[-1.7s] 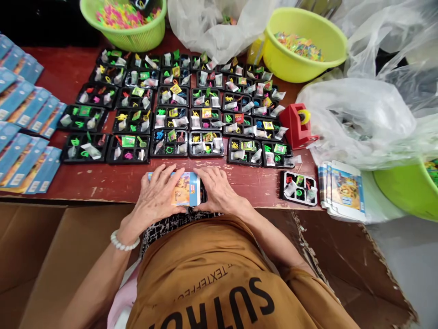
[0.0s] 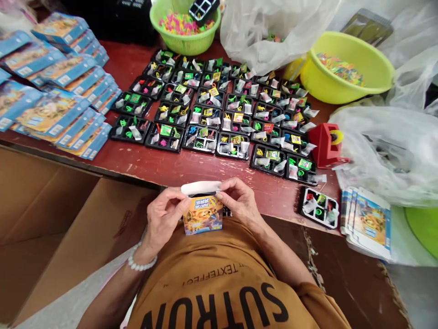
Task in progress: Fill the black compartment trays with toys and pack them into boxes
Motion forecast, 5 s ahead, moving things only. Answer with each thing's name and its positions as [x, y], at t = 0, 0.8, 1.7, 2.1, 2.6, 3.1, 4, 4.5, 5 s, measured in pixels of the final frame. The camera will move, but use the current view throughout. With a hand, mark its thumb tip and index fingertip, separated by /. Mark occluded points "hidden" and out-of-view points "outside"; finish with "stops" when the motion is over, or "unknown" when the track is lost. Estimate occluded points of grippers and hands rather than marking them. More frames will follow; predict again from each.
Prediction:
blue and orange printed toy box: [203, 210] [210, 178] [211, 168] [212, 167] [208, 169] [201, 162] stops
left hand: [189, 199]/[185, 201] [199, 170]/[197, 165] [203, 158]/[202, 161] [204, 162]/[204, 162] [207, 165]/[205, 161] [208, 167]/[202, 148] [202, 167]/[201, 146] stops
right hand: [218, 194]/[218, 189] [221, 171]/[225, 173] [222, 165]/[226, 172] [222, 175]/[222, 173] [211, 169]/[210, 164] [200, 158]/[201, 159] [201, 162]/[201, 165] [206, 157]/[201, 162] [205, 157]/[199, 158]

